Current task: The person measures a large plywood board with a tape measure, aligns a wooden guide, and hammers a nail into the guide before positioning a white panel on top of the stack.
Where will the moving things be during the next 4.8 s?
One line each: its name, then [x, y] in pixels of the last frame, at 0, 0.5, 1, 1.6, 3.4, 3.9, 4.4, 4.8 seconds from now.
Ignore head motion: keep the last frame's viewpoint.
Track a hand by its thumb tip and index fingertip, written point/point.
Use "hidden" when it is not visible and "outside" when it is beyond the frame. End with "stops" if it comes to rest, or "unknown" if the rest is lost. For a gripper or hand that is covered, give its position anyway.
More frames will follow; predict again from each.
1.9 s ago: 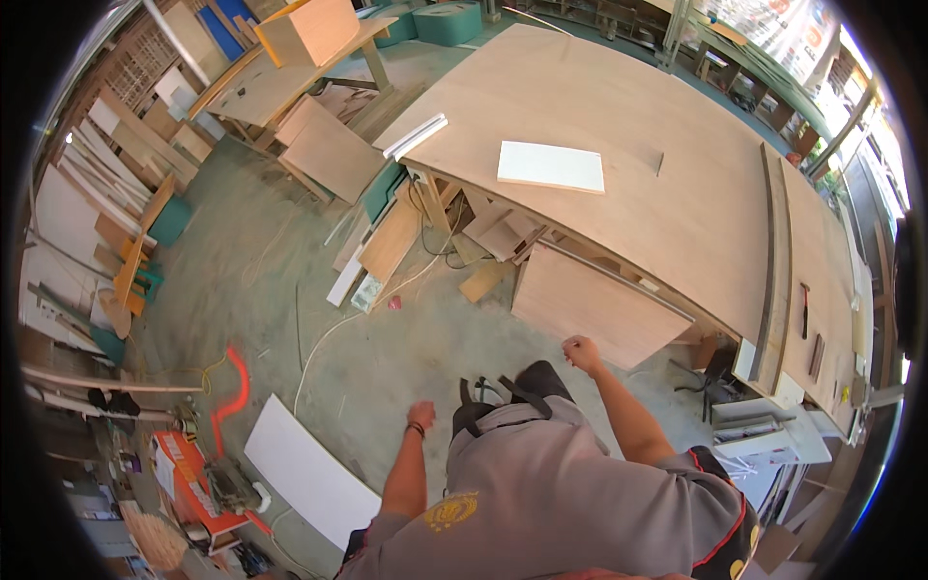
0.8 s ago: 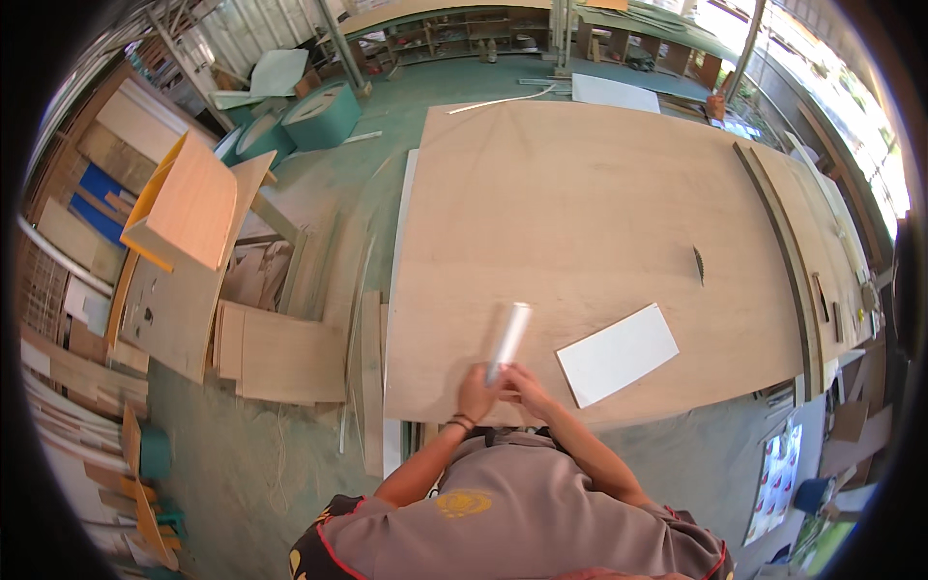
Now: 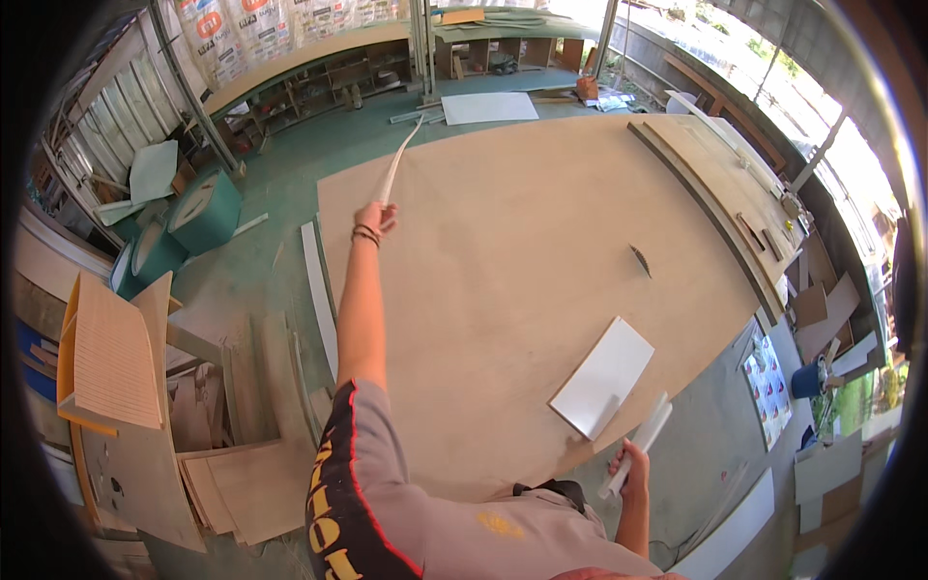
bundle of short white strips: [639, 442] [553, 342] [624, 444] [731, 467] [749, 531] [783, 487] [825, 456] [845, 451]
long thin wooden strip: [396, 162] [503, 288] [551, 340] [575, 368] [694, 521] [767, 463] [830, 403] [854, 390]
left hand: [380, 202]/[389, 206] [574, 450]/[565, 454] [536, 327]/[538, 303] [585, 367]/[560, 369] [687, 563]/[685, 554] [740, 506]/[738, 497] [805, 423]/[807, 412] [841, 392]/[841, 381]
right hand: [628, 439]/[626, 446] [534, 347]/[534, 352] [610, 463]/[612, 459] [695, 478]/[688, 482] [712, 545]/[716, 541] [751, 501]/[754, 497] [800, 476]/[803, 471] [825, 468]/[825, 464]

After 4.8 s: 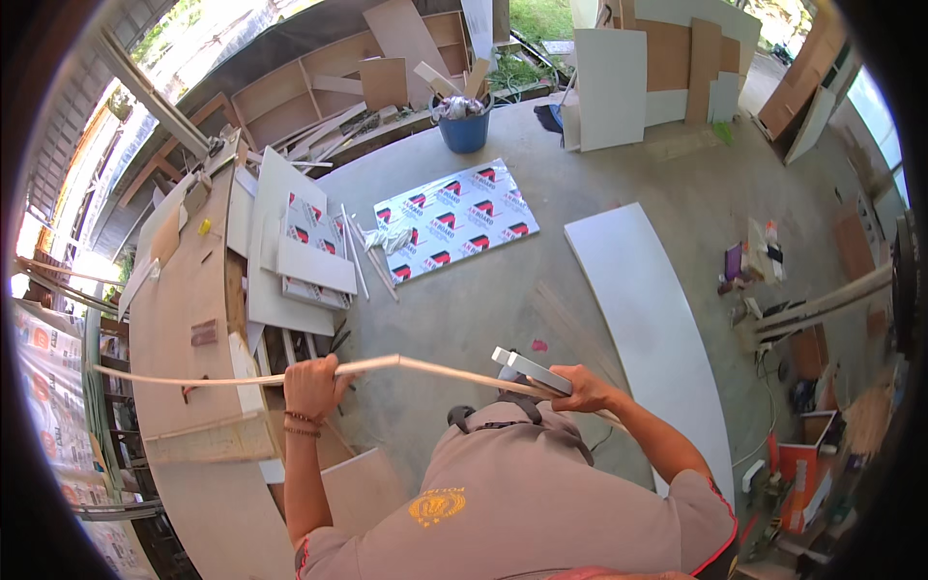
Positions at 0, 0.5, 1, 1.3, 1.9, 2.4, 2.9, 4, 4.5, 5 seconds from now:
bundle of short white strips: [535, 373] [572, 191] [536, 104] [506, 89] hidden hidden hidden hidden hidden hidden
long thin wooden strip: [341, 368] [377, 254] [404, 208] [442, 165] [510, 114] [513, 107] [515, 100] [501, 77] [530, 104] [511, 85]
left hand: [358, 372]/[328, 379] [431, 175]/[419, 197] [445, 153]/[442, 174] [457, 139]/[459, 157] [515, 105]/[525, 113] [524, 105]/[535, 112] [523, 96]/[531, 107] [499, 67]/[507, 80] [483, 72]/[493, 83] [484, 60]/[488, 69]
right hand: [550, 404]/[544, 385] [563, 205]/[570, 204] [530, 111]/[533, 113] [498, 92]/[500, 95] [472, 107]/[471, 109] [471, 107]/[471, 109] [498, 89]/[502, 97] [494, 56]/[494, 56] [472, 69]/[478, 71] [469, 47]/[472, 49]

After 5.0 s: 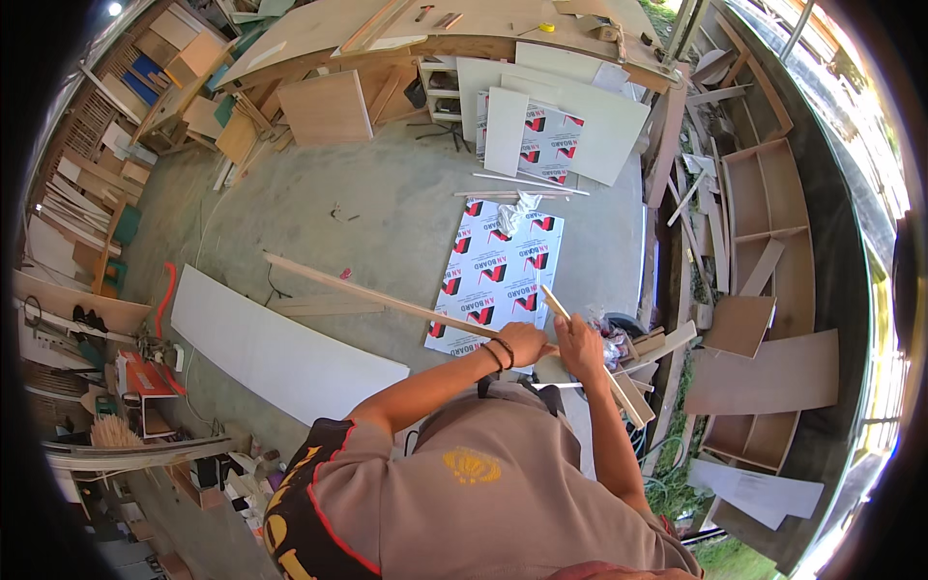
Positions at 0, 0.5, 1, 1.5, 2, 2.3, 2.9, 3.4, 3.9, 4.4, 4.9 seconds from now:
long thin wooden strip: [428, 315] [468, 326] [509, 357] [617, 343] [692, 325] [722, 353] [662, 370] [639, 370] [636, 352] [571, 354] hidden
left hand: [546, 348]/[529, 346] [474, 331]/[452, 329] [493, 345]/[466, 342] [549, 297]/[526, 310] [634, 319]/[634, 301] [519, 351]/[512, 355] [435, 403]/[430, 411] [449, 394]/[442, 400] [406, 394]/[401, 403] [336, 376]/[341, 386] [336, 298]/[338, 302]
right hand: [561, 319]/[571, 334] [575, 356]/[582, 360] [540, 377]/[553, 385] [613, 313]/[614, 331] [682, 309]/[676, 318] [730, 332]/[715, 344] [672, 362]/[668, 369] [638, 361]/[640, 360] [625, 358]/[627, 349] [580, 331]/[583, 322] [335, 146]/[336, 141]

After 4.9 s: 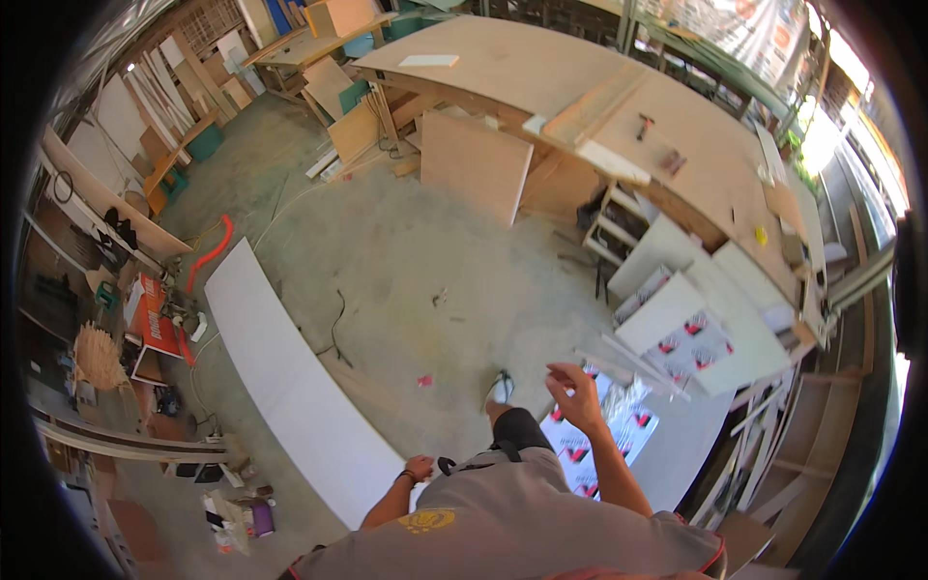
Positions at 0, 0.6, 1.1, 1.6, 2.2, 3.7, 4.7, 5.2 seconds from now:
red and black hammer: [644, 126] [644, 126] [644, 126] [646, 132] [619, 158] [652, 110] [614, 119] [641, 100]
T-shaped wooden guide fence: [599, 103] [599, 103] [599, 103] [599, 103] [599, 99] [615, 86] [614, 104] [621, 92]
left hand: [432, 466]/[430, 465] [448, 292]/[447, 301] [496, 170]/[493, 181] [540, 126]/[533, 143] [548, 130]/[547, 142] [621, 131]/[613, 133] [626, 156]/[617, 158] [624, 158]/[615, 161]
right hand: [550, 384]/[551, 370] [623, 12]/[593, 9] [576, 5]/[557, 5] [639, 134]/[652, 133] [615, 149]/[618, 155] [645, 115]/[645, 125] [620, 129]/[629, 134] [641, 110]/[643, 118]

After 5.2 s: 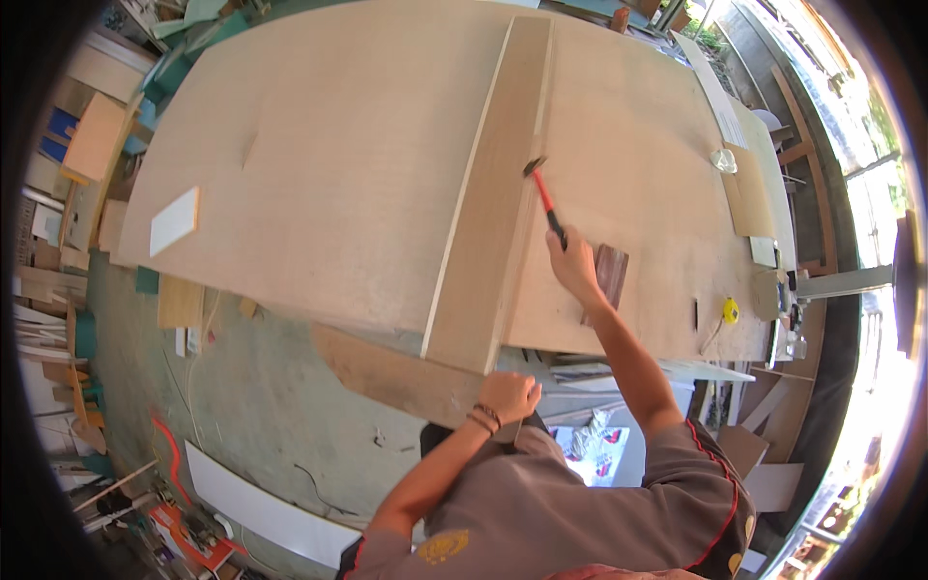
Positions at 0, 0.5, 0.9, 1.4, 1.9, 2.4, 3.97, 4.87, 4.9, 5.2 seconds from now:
red and black hammer: [548, 204] [532, 59] [540, 78] [540, 80] [550, 85] [646, 249] [678, 281] stops
T-shaped wooden guide fence: [496, 188] [495, 176] [501, 174] [500, 174] [499, 181] [497, 151] [565, 240] [627, 231] [627, 232] [613, 227]
left hand: [541, 390]/[525, 395] [535, 391]/[522, 400] [535, 390]/[522, 401] [536, 387]/[521, 398] [542, 388]/[525, 400] [458, 377]/[454, 380] [476, 385]/[462, 375] [554, 365]/[540, 370] stops
right hand: [550, 232]/[556, 237] [537, 86]/[542, 80] [541, 93]/[545, 94] [540, 93]/[543, 95] [547, 110]/[553, 106] [640, 268]/[647, 269] [566, 373]/[572, 374] [642, 350]/[650, 346] [643, 349]/[651, 345] [696, 318]/[715, 317]

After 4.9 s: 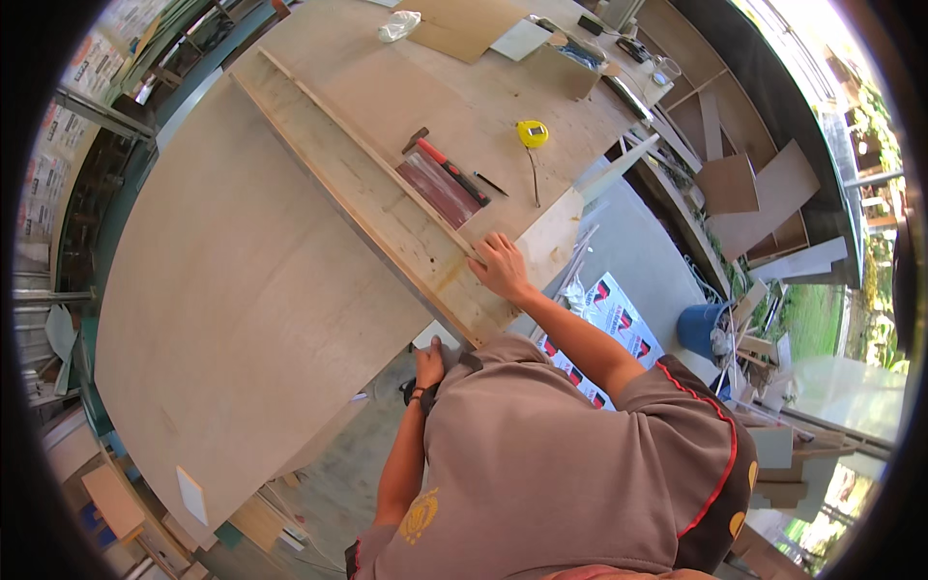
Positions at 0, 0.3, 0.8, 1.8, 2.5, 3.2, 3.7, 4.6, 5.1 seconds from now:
T-shaped wooden guide fence: [368, 188] [360, 196] [371, 163] [334, 138] stops
yellow tape measure: [532, 133] [532, 133] [483, 123] [323, 551] [303, 575] [243, 564] [216, 547] [213, 477] [171, 460]
left hand: [436, 338]/[436, 346] [440, 335]/[434, 345] [439, 322]/[430, 330] [314, 524]/[328, 520] [306, 563]/[311, 558] [245, 548]/[250, 545] [228, 535]/[227, 521] [224, 454]/[233, 460] [182, 460]/[179, 449]
right hand: [473, 261]/[478, 248] [509, 167]/[526, 145] [474, 133]/[484, 117] [317, 525]/[310, 517] [206, 503]/[188, 488] [195, 513]/[189, 504] [221, 530]/[222, 527] [229, 427]/[235, 428] [239, 341]/[242, 352]

